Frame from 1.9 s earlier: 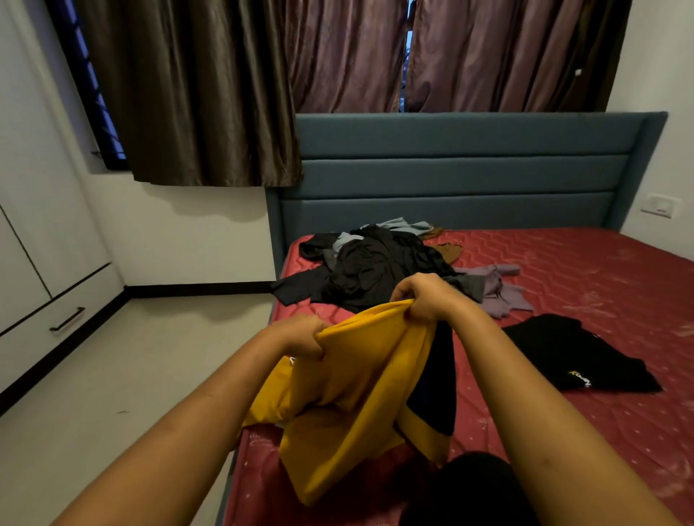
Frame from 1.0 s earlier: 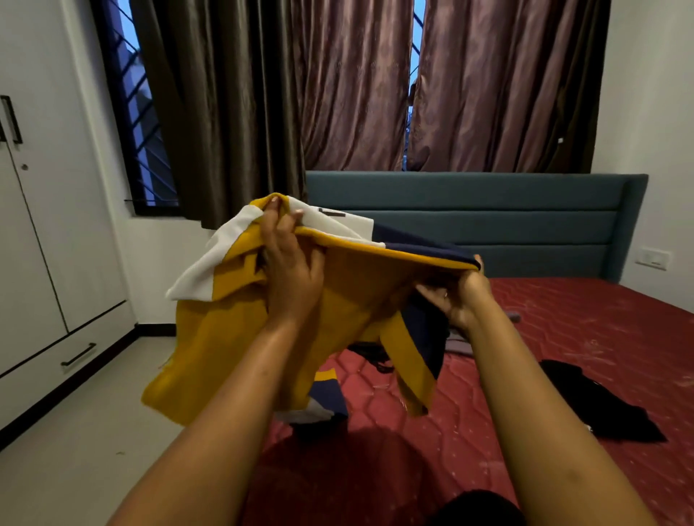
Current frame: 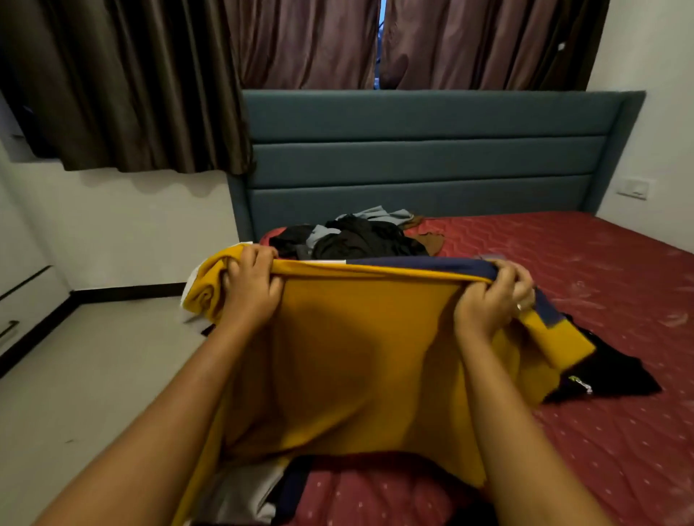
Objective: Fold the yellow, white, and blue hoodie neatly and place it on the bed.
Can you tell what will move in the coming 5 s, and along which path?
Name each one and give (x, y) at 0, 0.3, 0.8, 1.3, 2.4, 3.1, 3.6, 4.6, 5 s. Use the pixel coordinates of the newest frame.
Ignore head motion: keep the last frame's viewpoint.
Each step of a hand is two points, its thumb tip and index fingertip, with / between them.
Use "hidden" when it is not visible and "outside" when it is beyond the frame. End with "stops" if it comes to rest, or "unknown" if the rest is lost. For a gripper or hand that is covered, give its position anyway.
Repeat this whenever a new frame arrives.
yellow, white and blue hoodie: (358, 358) (368, 353) (352, 364) (359, 372) (351, 376) (352, 381) (358, 387) (347, 379) (341, 387)
left hand: (280, 270)/(274, 254) (340, 326)/(335, 283) (353, 433)/(360, 404) (316, 435)/(334, 406) (314, 377)/(308, 375) (407, 441)/(420, 415) (310, 524)/(299, 487) (257, 446)/(251, 423) (239, 411)/(250, 410)
right hand: (485, 288)/(486, 268) (459, 287)/(458, 262) (434, 436)/(436, 391) (498, 430)/(486, 409) (503, 381)/(507, 362) (530, 418)/(526, 385) (382, 437)/(377, 438) (292, 366)/(277, 381) (239, 432)/(241, 465)

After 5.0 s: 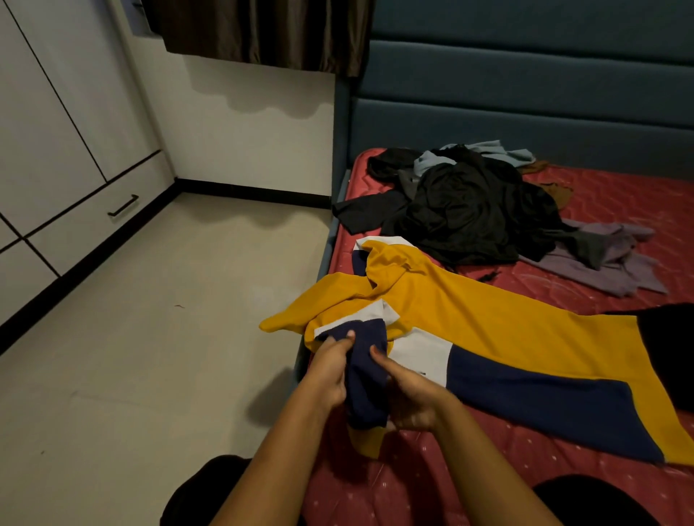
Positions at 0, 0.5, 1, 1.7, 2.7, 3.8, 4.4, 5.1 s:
yellow, white and blue hoodie: (466, 336) (446, 330) (455, 336) (460, 331) (473, 336) (464, 332) (477, 353) (505, 376)
left hand: (353, 330)/(360, 331) (348, 353)/(330, 332) (310, 304)/(296, 308) (409, 353)/(402, 332) (485, 413)/(484, 366) (485, 412)/(502, 380) (490, 432)/(521, 402) (367, 386)/(341, 363)
right hand: (359, 351)/(349, 378) (404, 247)/(398, 243) (428, 259)/(423, 273) (509, 378)/(503, 370) (597, 421)/(577, 382) (629, 414)/(676, 395) outside/(669, 413) (420, 405)/(411, 365)

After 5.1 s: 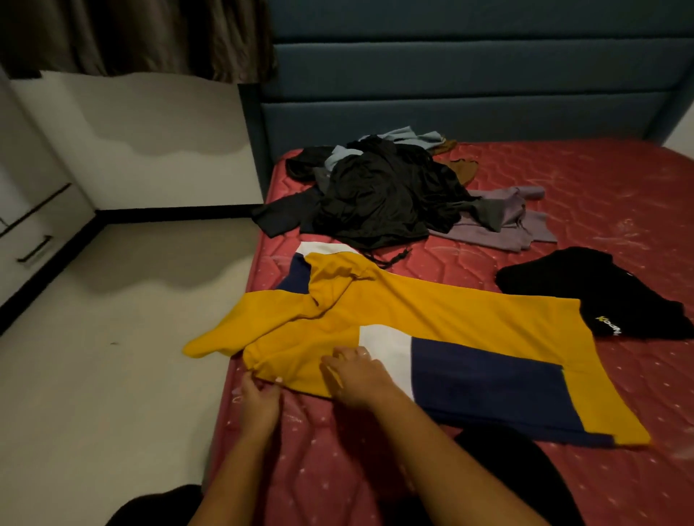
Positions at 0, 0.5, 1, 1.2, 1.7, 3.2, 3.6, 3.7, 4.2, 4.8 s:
yellow, white and blue hoodie: (407, 342) (391, 342) (375, 342) (376, 342) (391, 344) (389, 354) (382, 363) (378, 360) (365, 360) (374, 351)
left hand: (282, 381)/(257, 364) (276, 362)/(268, 365) (241, 373)/(235, 371) (246, 367)/(238, 358) (376, 313)/(374, 303) (388, 341)/(395, 325) (357, 337)/(360, 313) (331, 335)/(332, 311) (280, 285)/(280, 267) (292, 271)/(293, 281)
right hand: (330, 387)/(320, 351) (306, 417)/(298, 375) (287, 402)/(261, 363) (282, 391)/(271, 353) (454, 335)/(444, 294) (494, 359)/(504, 339) (368, 327)/(369, 310) (345, 310)/(348, 301) (340, 323)/(342, 294) (304, 332)/(282, 319)

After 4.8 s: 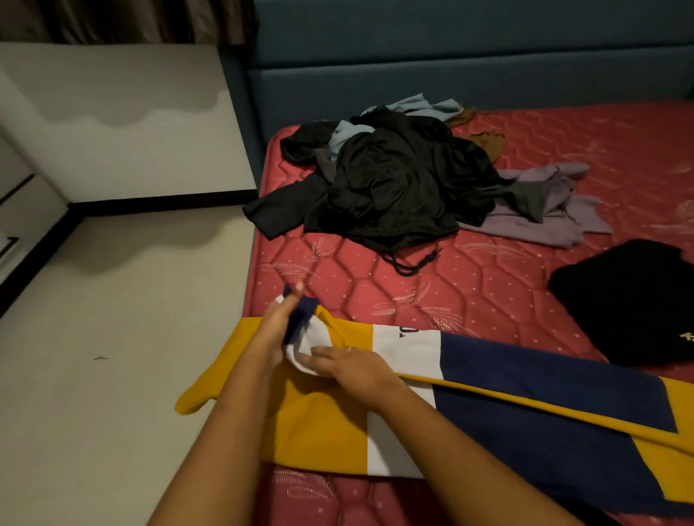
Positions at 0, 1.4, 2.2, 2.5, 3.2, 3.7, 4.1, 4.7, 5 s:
yellow, white and blue hoodie: (418, 396) (444, 490) (432, 412) (431, 406) (434, 401) (435, 401) (430, 400) (362, 396) (364, 395)
left hand: (307, 292)/(307, 302) (364, 304)/(389, 294) (542, 448)/(527, 386) (502, 437)/(489, 382) (460, 430)/(437, 381) (472, 427)/(451, 381) (430, 391)/(400, 358) (411, 385)/(393, 357) (428, 405)/(415, 372)
right hand: (326, 372)/(297, 356) (403, 305)/(363, 309) (594, 412)/(599, 370) (623, 393)/(616, 361) (544, 404)/(546, 371) (663, 414)/outside (641, 414)/(654, 410) (410, 387)/(420, 360) (424, 402)/(423, 365)

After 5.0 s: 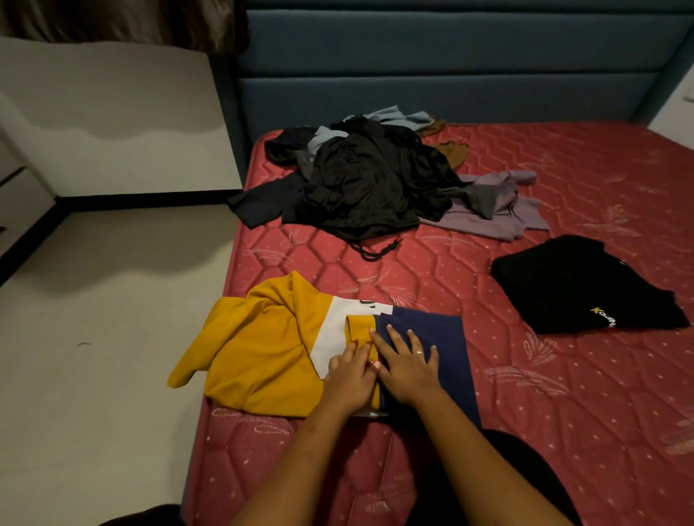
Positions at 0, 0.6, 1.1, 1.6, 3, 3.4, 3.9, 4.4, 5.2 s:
yellow, white and blue hoodie: (325, 352) (335, 354) (363, 346) (379, 355) (458, 362) (454, 362) (403, 368) (383, 369) (395, 368)
left hand: (378, 359)/(369, 336) (401, 372)/(392, 333) (390, 372)/(385, 341) (276, 368)/(224, 373) (418, 406)/(414, 353) (393, 364)/(381, 347) (308, 368)/(316, 341) (401, 379)/(375, 329) (409, 398)/(402, 378)
right hand: (374, 357)/(377, 329) (436, 344)/(480, 335) (502, 333)/(525, 293) (518, 317)/(536, 271) (470, 321)/(471, 310) (472, 346)/(480, 313) (402, 356)/(402, 318) (408, 360)/(412, 328) (445, 365)/(441, 321)

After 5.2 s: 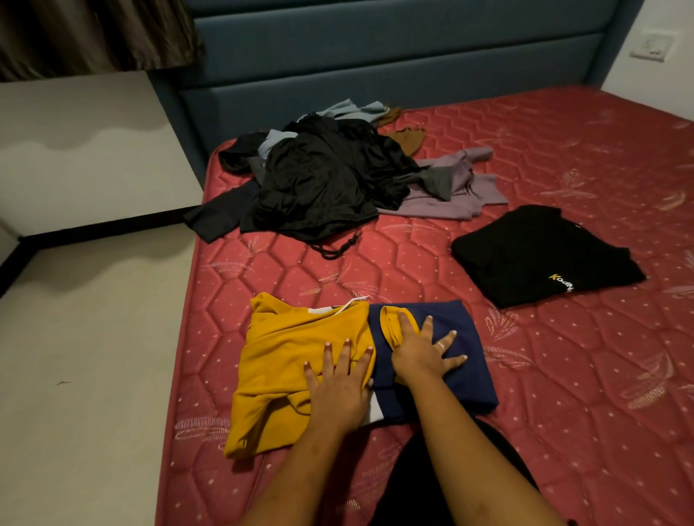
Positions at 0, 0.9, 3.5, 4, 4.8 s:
yellow, white and blue hoodie: (358, 363) (359, 363) (205, 375) (253, 357) (480, 313)
left hand: (372, 392)/(368, 372) (332, 343)/(335, 335) unknown
right hand: (407, 353)/(400, 310) (445, 339)/(459, 332) (238, 334)/(252, 329) (303, 327)/(306, 303) (529, 280)/(533, 248)

